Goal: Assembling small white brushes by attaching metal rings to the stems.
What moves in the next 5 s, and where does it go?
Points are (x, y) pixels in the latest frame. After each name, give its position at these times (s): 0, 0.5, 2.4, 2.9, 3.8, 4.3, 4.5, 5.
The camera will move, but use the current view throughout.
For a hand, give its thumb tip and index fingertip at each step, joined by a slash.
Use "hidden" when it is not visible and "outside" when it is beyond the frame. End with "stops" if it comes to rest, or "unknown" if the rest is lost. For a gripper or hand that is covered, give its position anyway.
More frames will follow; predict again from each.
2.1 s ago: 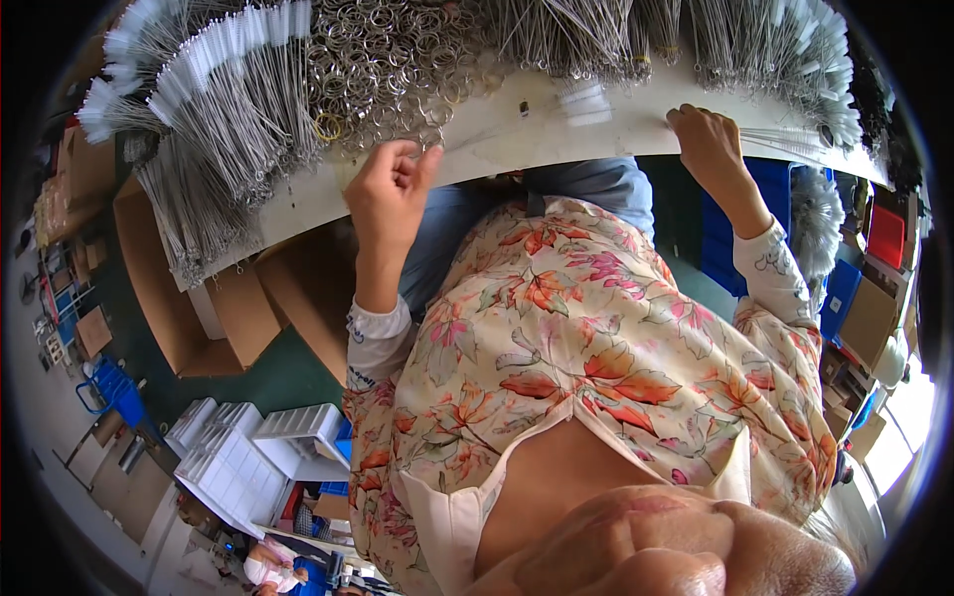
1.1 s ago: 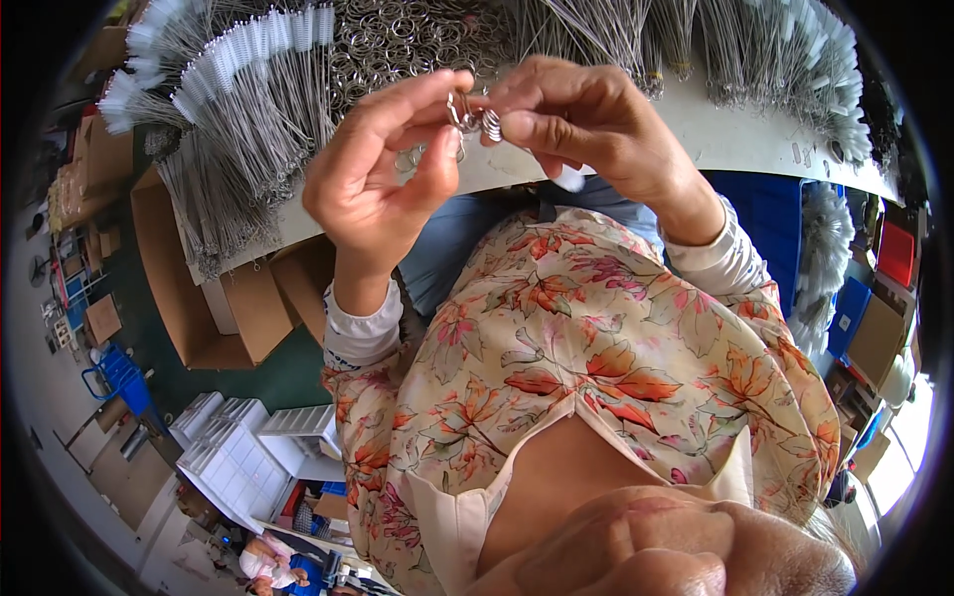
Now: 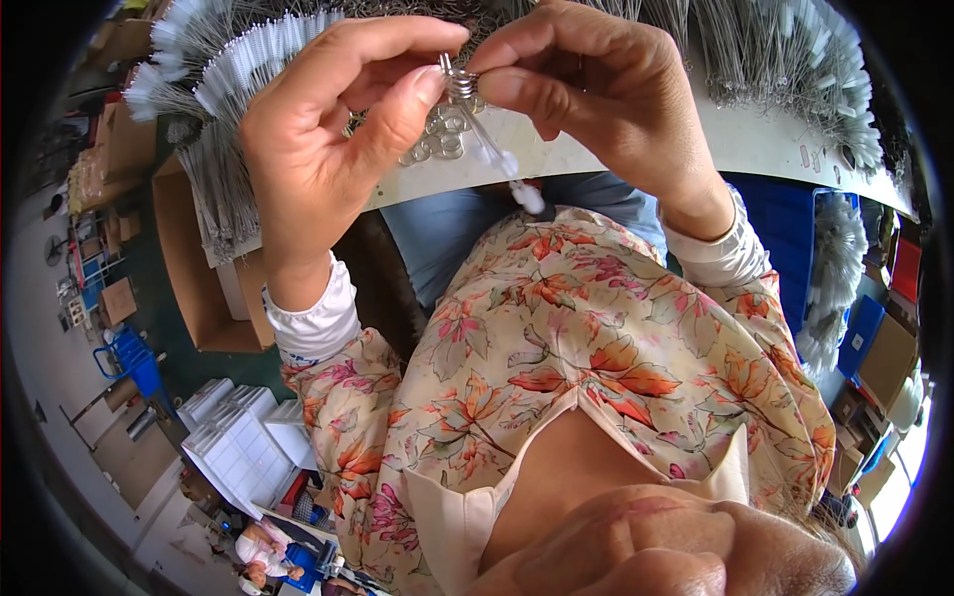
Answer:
bunch of small white wire brushes: (495, 152) (460, 118) hidden hidden hidden hidden hidden hidden
bunch of small white wire brushes: (483, 130) (465, 112) hidden hidden hidden hidden hidden hidden
left hand: (423, 64)/(430, 18) (434, 68)/(441, 50) (264, 256)/(262, 252) (231, 12)/(220, 17) outside outside outside unknown
right hand: (488, 96)/(478, 75) (488, 80)/(470, 73) (488, 136)/(481, 130) outside unknown

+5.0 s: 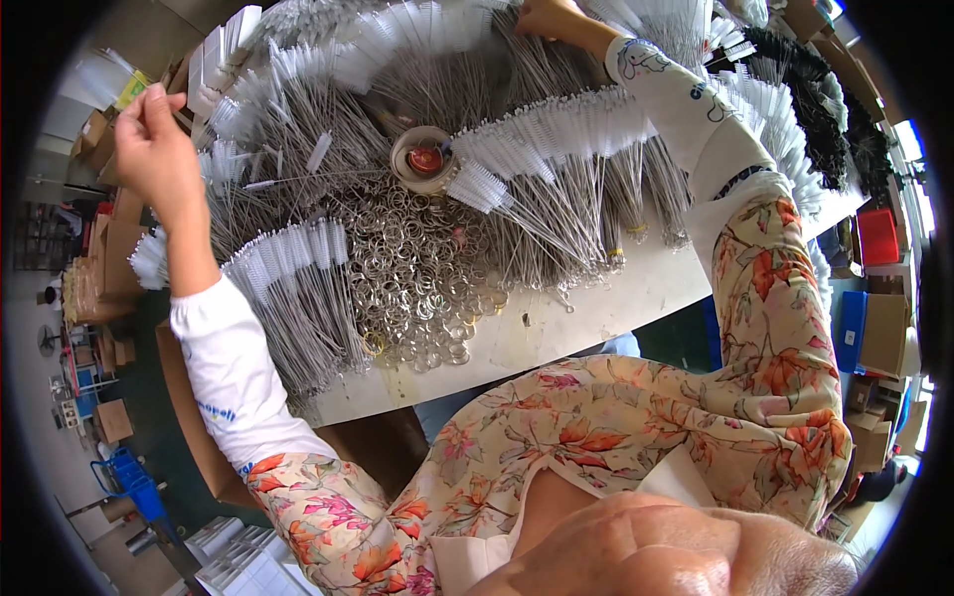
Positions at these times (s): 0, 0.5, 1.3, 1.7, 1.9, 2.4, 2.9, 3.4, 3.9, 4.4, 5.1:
bunch of small white wire brushes: (137, 98) (260, 270) (324, 322) (458, 232) (471, 344) (642, 239) (569, 351) (541, 324) (573, 335) (507, 366) (539, 324)
metal split ring: hidden hidden hidden hidden hidden hidden hidden (448, 312) (472, 351) (457, 353) (466, 368)
left hand: (163, 90)/(165, 91) (266, 300)/(274, 274) (324, 342)/(346, 324) (463, 265)/(454, 246) (476, 309)/(468, 309) (528, 361)/(520, 341) (518, 378)/(511, 370) (445, 325)/(442, 323) (466, 377)/(468, 356) (458, 384)/(447, 367) (361, 306)/(345, 293)
right hand: (515, 29)/(524, 25) outside outside (478, 285)/(432, 249) (527, 256)/(493, 257) (593, 295)/(596, 292) (547, 371)/(550, 373) (512, 341)/(506, 335) (501, 389)/(487, 391) (491, 375)/(482, 377) (480, 359)/(475, 351)

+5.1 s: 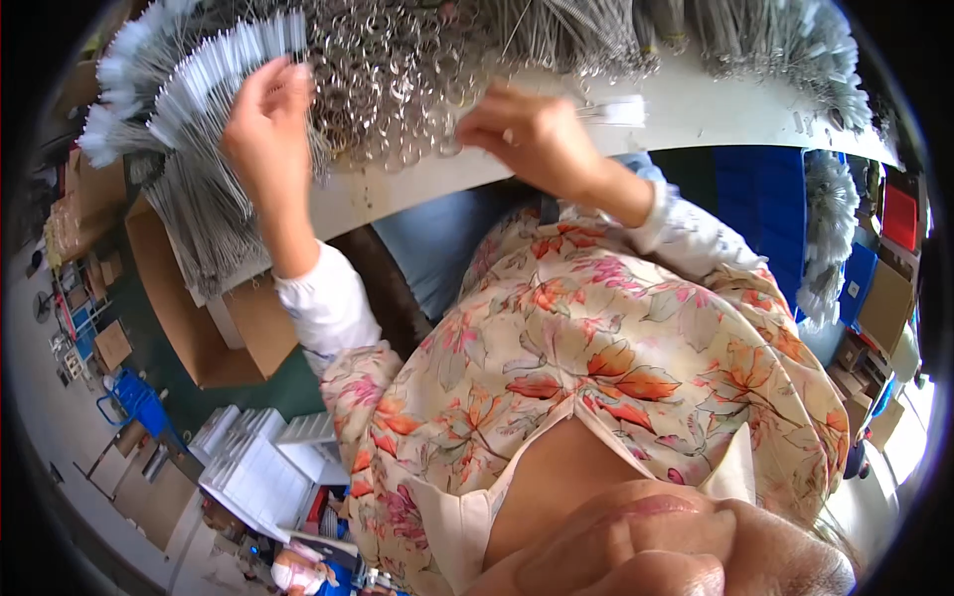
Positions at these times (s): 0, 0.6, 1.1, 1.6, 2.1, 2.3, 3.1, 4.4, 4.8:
metal split ring: (449, 146) (449, 146) (449, 146) (449, 146) hidden hidden hidden (460, 165) (441, 157)
bunch of small white wire brushes: hidden hidden hidden hidden (150, 232) (147, 241) outside (782, 125) (566, 149)
left hand: (321, 82)/(303, 72) (280, 72)/(273, 78) (211, 184)/(201, 199) (199, 199)/(198, 208) (162, 235)/(166, 230) (153, 249)/(152, 239) (499, 19)/(492, 0) (443, 151)/(432, 152) (437, 150)/(426, 157)
right hand: (477, 148)/(472, 137) outside unknown

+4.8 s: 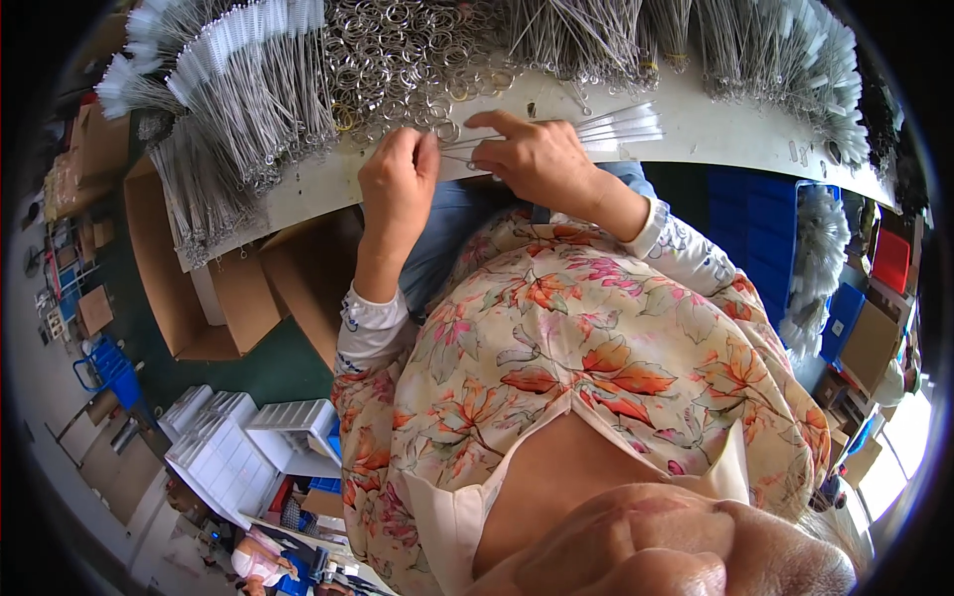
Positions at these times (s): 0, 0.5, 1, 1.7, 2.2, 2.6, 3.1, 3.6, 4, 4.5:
bunch of small white wire brushes: (566, 134) (457, 174) (477, 197) (483, 117) (513, 134) (493, 91) (468, 129) (260, 278) (344, 283) hidden
metal split ring: (437, 146) (456, 147) (470, 158) (436, 86) (427, 92) (433, 78) (420, 47) (305, 104) hidden hidden
bunch of small white wire brushes: (559, 152) (552, 169) (560, 186) (498, 112) (531, 139) (503, 92) (480, 133) (264, 278) (347, 283) hidden
left hand: (434, 140)/(423, 146) (415, 158)/(451, 111) (432, 145)/(465, 134) (429, 85)/(420, 27) (456, 53)/(469, 27) (461, 42)/(468, 46) (416, 44)/(441, 42) (196, 232)/(222, 215) (366, 238)/(367, 238) (271, 279)/(269, 280)
right hand: (485, 166)/(482, 162) (504, 166)/(504, 173) (524, 166)/(530, 190) (479, 68)/(452, 70) (513, 74)/(494, 60) (526, 70)/(509, 77) (481, 91)/(476, 87) (438, 130)/(427, 119) (475, 189)/(471, 185) (457, 191)/(452, 185)

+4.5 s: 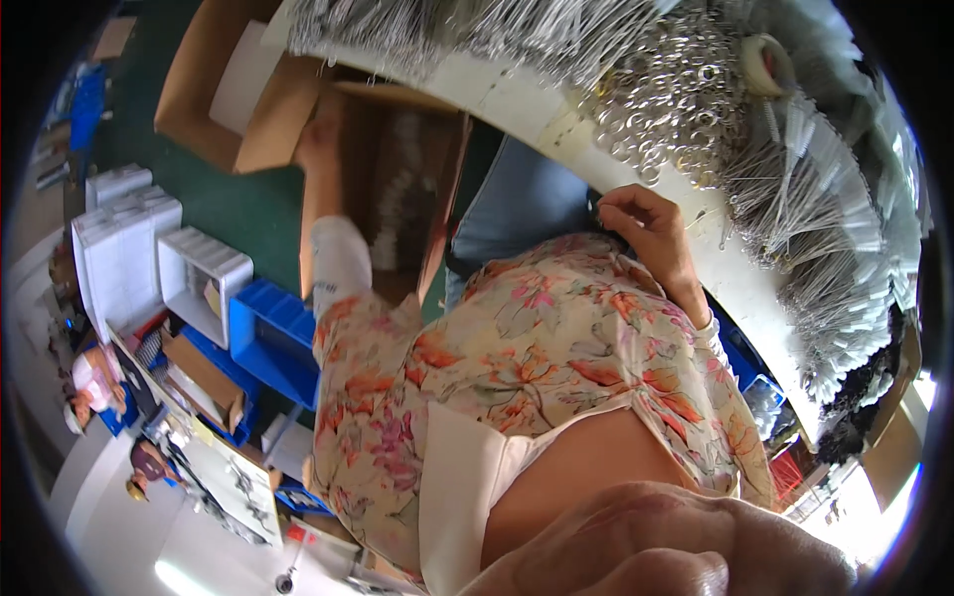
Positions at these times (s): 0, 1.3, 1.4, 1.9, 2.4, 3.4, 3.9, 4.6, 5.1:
bunch of small white wire brushes: hidden hidden hidden outside outside hidden (689, 136) (756, 95) (723, 235)
right hand: (606, 216)/(603, 206) (802, 36)/(801, 47) (808, 38)/(809, 48) unknown

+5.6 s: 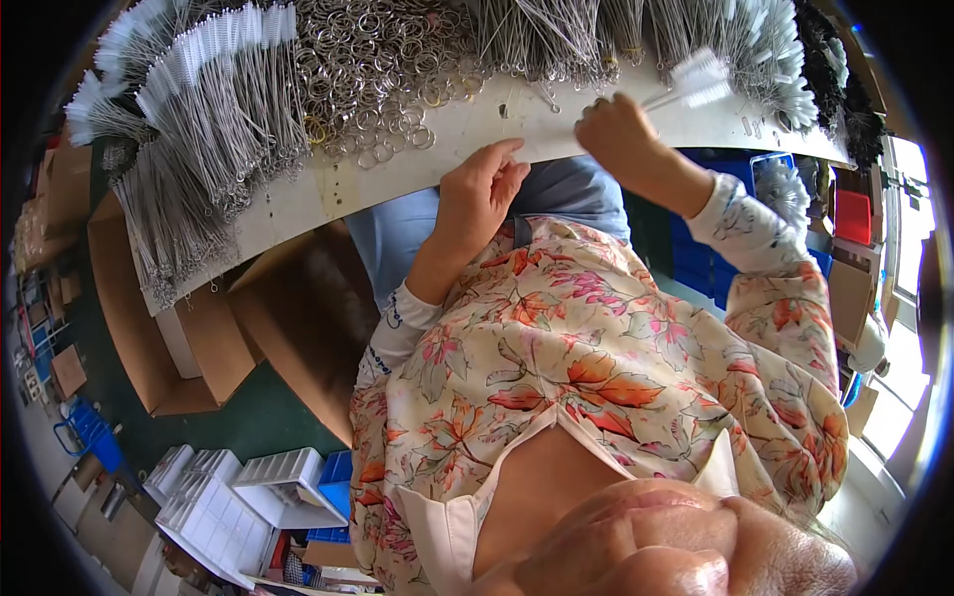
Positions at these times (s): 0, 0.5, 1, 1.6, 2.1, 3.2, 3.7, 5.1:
bunch of small white wire brushes: (656, 101) (615, 133) (578, 132) (572, 122) (561, 119) (494, 143) (476, 153) (518, 190)
metal split ring: hidden hidden (409, 81) (463, 128) (443, 151) (451, 138) (441, 147) (428, 123)
left hand: (525, 168)/(519, 145) (501, 112)/(494, 98) (409, 85)/(401, 90) (453, 122)/(446, 99) (438, 154)/(443, 122) (440, 146)/(428, 102) (424, 145)/(422, 94) (418, 124)/(408, 116)
right hand: (595, 140)/(598, 141) (579, 126)/(579, 126) (516, 121)/(505, 120) (486, 169)/(476, 155) (476, 190)/(464, 175) (476, 120)/(464, 139) (463, 129)/(457, 151) (498, 180)/(495, 181)

